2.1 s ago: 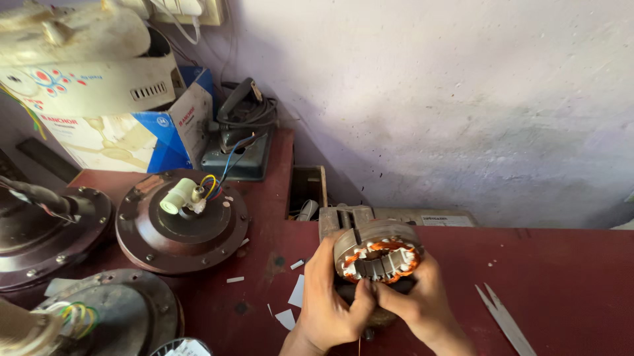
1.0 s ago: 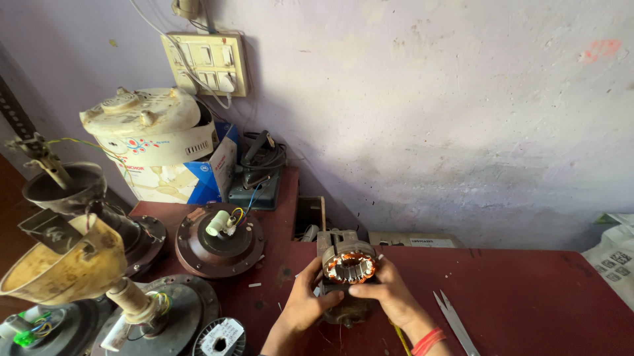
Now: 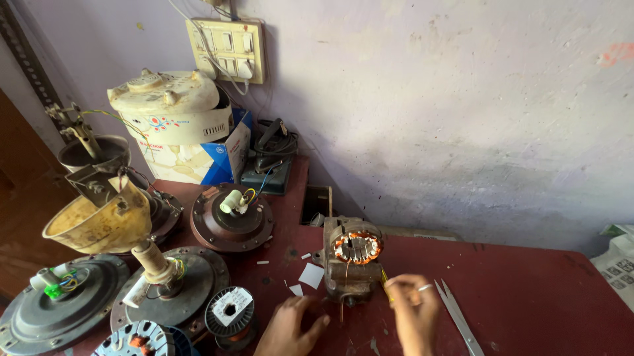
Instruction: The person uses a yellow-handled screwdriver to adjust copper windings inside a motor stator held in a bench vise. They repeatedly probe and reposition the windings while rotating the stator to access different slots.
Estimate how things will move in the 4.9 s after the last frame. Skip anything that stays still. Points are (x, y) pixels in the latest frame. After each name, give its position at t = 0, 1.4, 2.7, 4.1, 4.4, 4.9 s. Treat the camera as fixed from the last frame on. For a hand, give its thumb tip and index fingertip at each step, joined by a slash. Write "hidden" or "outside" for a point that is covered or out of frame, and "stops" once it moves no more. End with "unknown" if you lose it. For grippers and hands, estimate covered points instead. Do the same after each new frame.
spool of copper wire: (231, 316) outside (265, 281) outside stops
thin copper wire strand: (347, 271) (347, 271) (347, 271) (359, 278) (357, 272) (363, 280)
left hand: (324, 323)/(314, 307) (290, 344)/(310, 308) (252, 278)/(244, 251) (347, 280)/(334, 229) (359, 275)/(356, 245) (354, 269)/(354, 249)
right hand: (390, 284)/(394, 281) (334, 331)/(331, 341) (354, 334)/(326, 333) (356, 283)/(362, 276) (357, 283)/(362, 277) (365, 286)/(376, 285)

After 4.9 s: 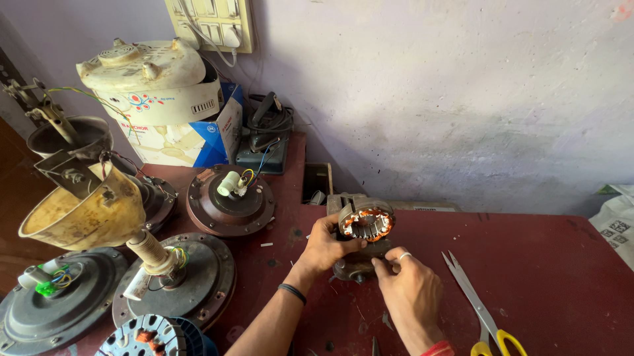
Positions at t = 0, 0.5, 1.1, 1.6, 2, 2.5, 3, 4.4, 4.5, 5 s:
thin copper wire strand: (374, 256) (380, 258) (371, 231) hidden hidden hidden hidden (359, 255) (360, 258) (361, 263)
left hand: (365, 245)/(364, 224) (365, 245)/(362, 225) (334, 231)/(354, 210) (330, 217)/(357, 212) (334, 216)/(359, 217) (333, 222)/(360, 213) (334, 218)/(357, 214) (346, 236)/(357, 226) (360, 244)/(360, 226) (370, 243)/(356, 222)
right hand: (377, 262)/(388, 261) (400, 269)/(397, 269) (370, 233)/(375, 230) (355, 223)/(358, 218) (362, 235)/(369, 224) (355, 225)/(357, 220) (351, 238)/(366, 221) (364, 275)/(366, 271) stops

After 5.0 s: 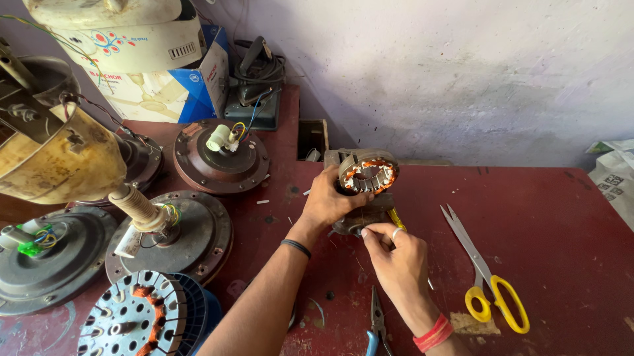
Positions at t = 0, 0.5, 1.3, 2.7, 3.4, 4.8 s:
yellow-handled screwdriver: (398, 221) (398, 221) hidden (561, 222) (443, 238) (425, 245)
right hand: (368, 233)/(369, 229) (376, 243)/(376, 242) (375, 194)/(384, 175) (467, 215)/(474, 210) (377, 197)/(382, 196) (366, 201)/(368, 196)

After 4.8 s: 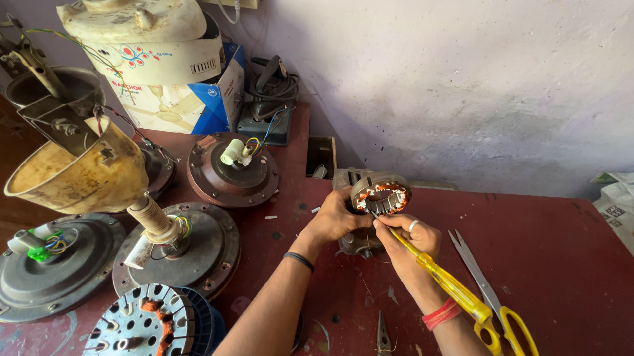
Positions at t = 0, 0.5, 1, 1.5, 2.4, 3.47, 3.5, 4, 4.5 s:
yellow-handled screwdriver: (436, 271) (427, 273) (419, 273) (432, 282) (441, 274) (448, 245) (448, 245) (482, 246) (431, 256)
thin copper wire strand: (368, 243) (368, 243) (368, 243) (368, 243) (368, 243) (368, 243) (368, 243) (368, 243) (394, 287)
left hand: (376, 223)/(373, 199) (376, 223)/(374, 200) (369, 220)/(372, 201) (371, 218)/(370, 194) (378, 220)/(374, 200) (373, 225)/(371, 207) (373, 226)/(371, 207) (365, 215)/(372, 208) (368, 216)/(372, 201)
right hand: (378, 223)/(380, 218) (378, 222)/(382, 218) (376, 223)/(380, 219) (384, 229)/(388, 224) (391, 223)/(395, 222) (377, 212)/(379, 208) (377, 212)/(379, 209) (455, 278)/(454, 270) (421, 261)/(423, 252)

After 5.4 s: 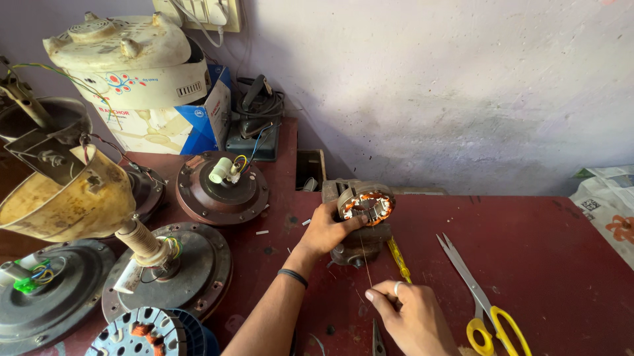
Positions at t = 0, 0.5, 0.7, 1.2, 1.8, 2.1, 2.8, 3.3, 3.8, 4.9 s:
thin copper wire strand: (367, 267) (368, 261) (365, 254) (362, 241) (369, 231) (367, 267) stops
left hand: (363, 220)/(360, 212) (357, 227)/(356, 193) (346, 222)/(361, 202) (354, 224)/(357, 208) (366, 229)/(359, 210) (367, 229)/(359, 211) (364, 227)/(359, 203) (365, 229)/(360, 201) (366, 228)/(357, 194) (361, 226)/(356, 198)
right hand: (370, 292)/(372, 288) (382, 280)/(388, 272) (375, 263)/(378, 251) (362, 249)/(362, 250) (372, 233)/(373, 234) (371, 224)/(372, 227) (372, 228)/(393, 187) (373, 226)/(379, 196) (372, 227)/(376, 193) (403, 225)/(409, 214)

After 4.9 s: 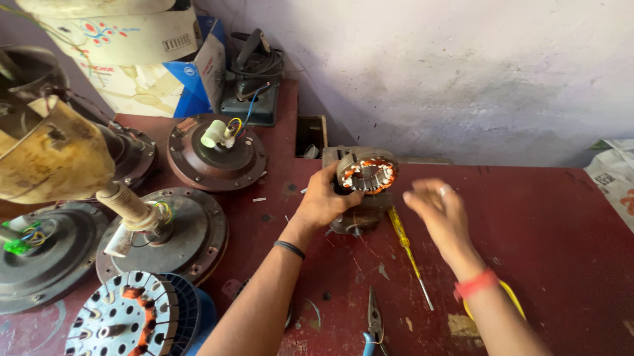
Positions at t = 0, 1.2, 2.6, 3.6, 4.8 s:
yellow-handled screwdriver: (408, 251) (442, 114) (405, 122) (405, 124) (397, 112)
left hand: (361, 197)/(357, 168) (366, 198)/(357, 174) (367, 204)/(358, 183) (366, 204)/(359, 183) (367, 200)/(362, 173)
right hand: (407, 196)/(413, 185) (414, 133)/(415, 132) (383, 159)/(379, 150) (387, 157)/(380, 150) (377, 142)/(380, 141)

